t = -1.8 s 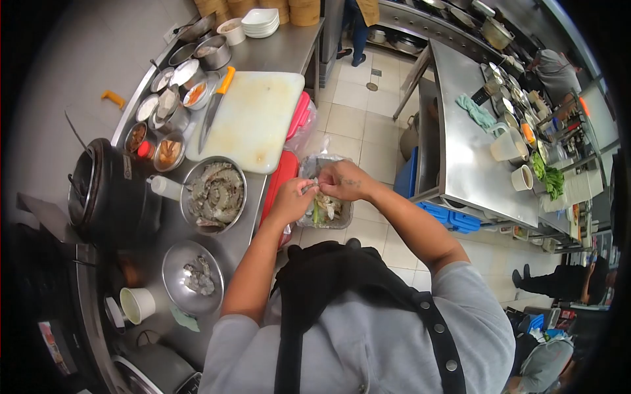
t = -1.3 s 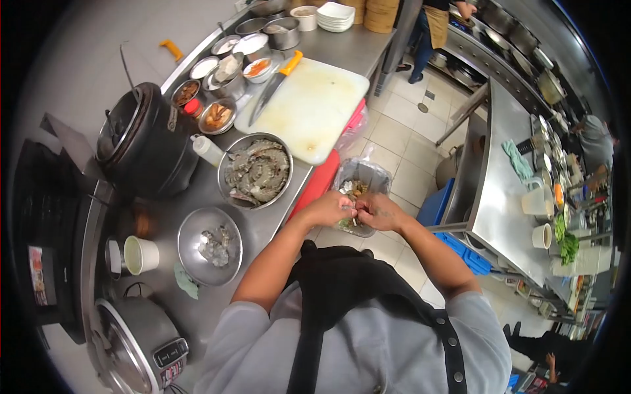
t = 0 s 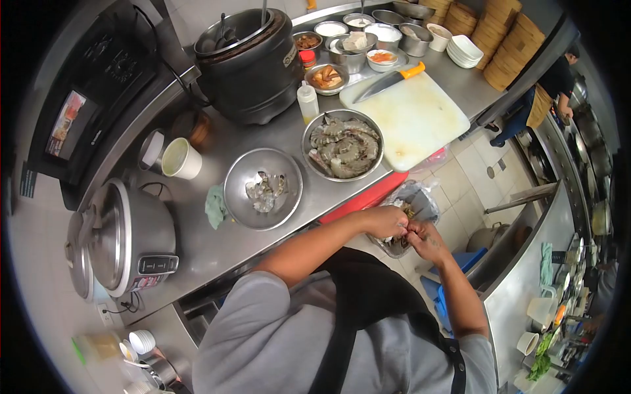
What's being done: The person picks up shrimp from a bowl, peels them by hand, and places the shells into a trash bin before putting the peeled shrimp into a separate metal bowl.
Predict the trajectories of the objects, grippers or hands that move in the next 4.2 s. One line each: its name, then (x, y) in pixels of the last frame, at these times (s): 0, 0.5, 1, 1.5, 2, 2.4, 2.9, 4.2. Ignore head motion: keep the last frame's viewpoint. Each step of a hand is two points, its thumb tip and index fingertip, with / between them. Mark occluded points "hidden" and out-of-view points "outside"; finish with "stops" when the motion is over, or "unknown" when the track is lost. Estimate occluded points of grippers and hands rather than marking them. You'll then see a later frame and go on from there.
raw grey shrimp: (406, 232) (393, 233) (275, 177) hidden hidden hidden hidden hidden
raw grey shrimp: hidden hidden hidden hidden (338, 126) (397, 180) (421, 214) (407, 218)
left hand: (404, 233)/(399, 229) (387, 243)/(387, 236) (279, 185)/(276, 176) (284, 187)/(282, 174) (305, 187)/(307, 172) (394, 185)/(398, 171) (421, 210)/(418, 217) (413, 212)/(412, 214)
right hand: (408, 233)/(410, 236) (397, 230)/(398, 240) (412, 206)/(415, 204) (343, 130)/(342, 126) (333, 134)/(341, 127) (399, 190)/(399, 193) (425, 221)/(424, 221) (415, 215)/(417, 216)

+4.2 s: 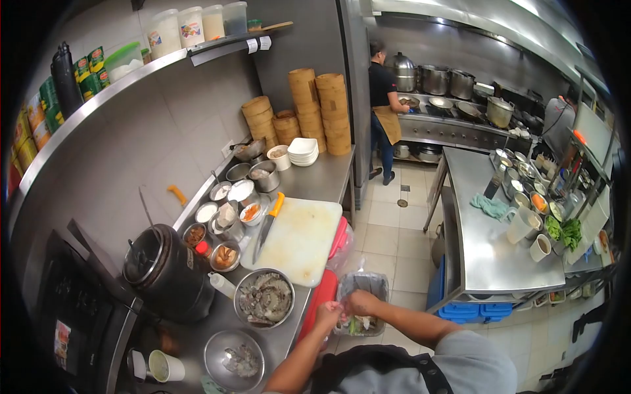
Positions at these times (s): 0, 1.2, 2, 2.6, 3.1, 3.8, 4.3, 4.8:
raw grey shrimp: (342, 309) (337, 292) (338, 288) (336, 287) (335, 283) (338, 293) stops
left hand: (343, 302)/(344, 303) (335, 291)/(334, 287) (337, 286)/(337, 281) (332, 285)/(330, 282) (339, 280)/(337, 282) (340, 287)/(343, 290) stops
right hand: (344, 303)/(348, 302) (343, 290)/(339, 294) (346, 288)/(340, 291) (343, 288)/(345, 288) (345, 289)/(346, 290) (345, 294)/(345, 286) (342, 300)/(346, 292) (347, 292)/(344, 292)

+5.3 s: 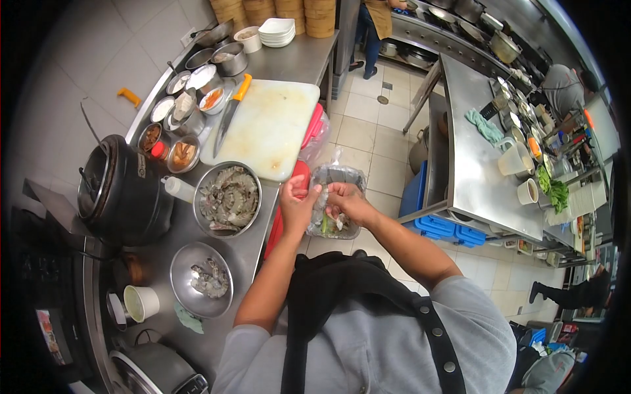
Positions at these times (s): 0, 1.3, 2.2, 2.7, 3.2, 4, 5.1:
raw grey shrimp: (319, 198) (323, 193) (305, 183) (310, 189) (319, 194) (315, 201) (356, 195)
left hand: (309, 181)/(304, 176) (321, 190)/(323, 188) (303, 183)/(310, 185) (307, 184)/(314, 183) (319, 191)/(319, 187) (319, 198)/(316, 190) (360, 196)/(357, 195)
right hand: (324, 192)/(321, 196) (331, 194)/(335, 196) (344, 179)/(345, 183) (331, 187)/(335, 189) (323, 196)/(325, 196) (344, 185)/(342, 179) (367, 198)/(368, 197)

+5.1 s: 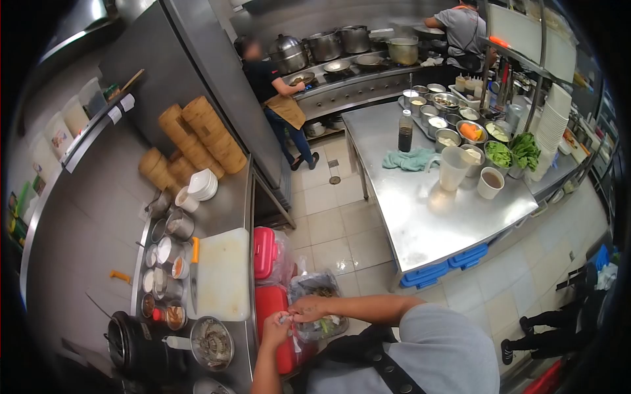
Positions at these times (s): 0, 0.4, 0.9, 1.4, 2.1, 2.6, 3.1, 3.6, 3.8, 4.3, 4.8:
raw grey shrimp: (287, 317) (291, 316) (247, 369) outside hidden hidden hidden hidden hidden hidden hidden
raw grey shrimp: hidden hidden hidden hidden hidden (218, 335) (294, 314) (292, 299) (289, 302) (278, 305) (279, 307)
left hand: (291, 316)/(291, 315) (299, 317)/(295, 313) (249, 365)/(249, 361) outside (196, 351)/(194, 348) (226, 333)/(228, 334) (289, 299)/(296, 301) (293, 295)/(299, 300) (288, 295)/(294, 299) (282, 304)/(286, 303) (279, 309)/(282, 301)
right hand: (293, 318)/(299, 314) (299, 311)/(301, 313) (287, 319)/(289, 321) (288, 318)/(294, 315) (290, 331)/(295, 332) (239, 351)/(229, 333) (295, 311)/(297, 305) (300, 306)/(303, 299) (292, 304)/(297, 299) (285, 311)/(291, 308) (282, 314)/(288, 309)

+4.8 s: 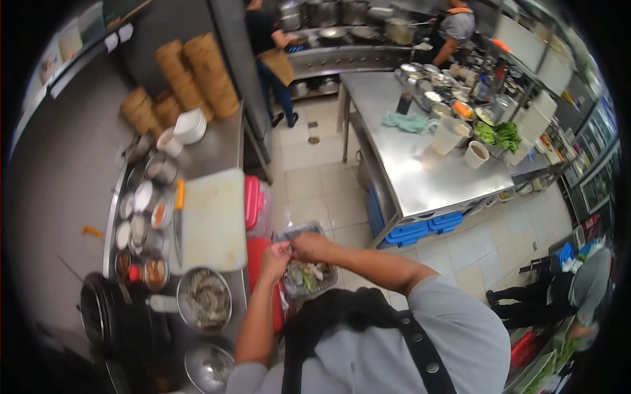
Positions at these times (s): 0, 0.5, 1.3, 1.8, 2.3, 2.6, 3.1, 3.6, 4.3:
raw grey shrimp: (290, 247) (286, 251) (287, 250) (293, 253) (295, 258) (290, 256) (283, 248) (304, 249) (321, 250)
left hand: (291, 250)/(293, 241) (288, 252)/(288, 244) (290, 250)/(288, 241) (295, 252)/(294, 245) (298, 257)/(296, 251) (295, 255)/(294, 249) (285, 246)/(281, 240) (385, 306)/(376, 245) (400, 325)/(371, 239)
right hand: (293, 255)/(299, 250) (295, 251)/(296, 248) (294, 241)/(295, 247) (304, 248)/(303, 254) (302, 255)/(300, 259) (300, 248)/(299, 253) (291, 240)/(288, 245) (313, 238)/(307, 239) (326, 240)/(321, 239)

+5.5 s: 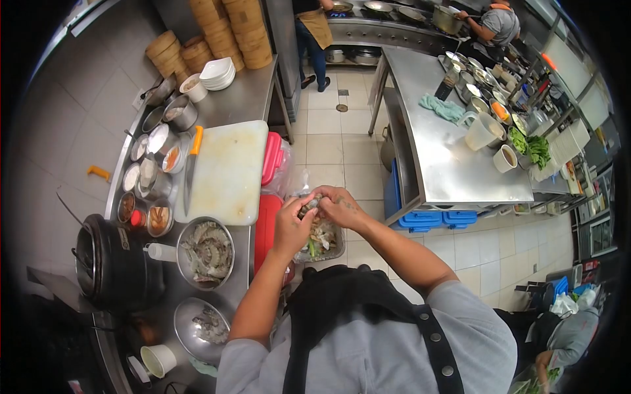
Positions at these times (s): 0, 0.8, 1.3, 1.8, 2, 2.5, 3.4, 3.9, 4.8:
raw grey shrimp: (310, 205) (308, 209) (302, 210) (294, 199) (300, 194) (307, 194) (304, 197) (300, 211) (294, 209)
left hand: (315, 208)/(313, 193) (311, 214)/(309, 200) (305, 213)/(304, 201) (291, 199)/(286, 193) (298, 199)/(291, 190) (303, 191)/(304, 188) (301, 191)/(306, 194) (297, 207)/(296, 205) (300, 205)/(300, 204)
right hand: (322, 197)/(312, 196) (319, 205)/(307, 203) (318, 210)/(306, 207) (306, 210)/(302, 210) (311, 196)/(307, 198) (308, 200)/(306, 197) (311, 204)/(313, 205) (318, 214)/(321, 208) (304, 212)/(308, 208)

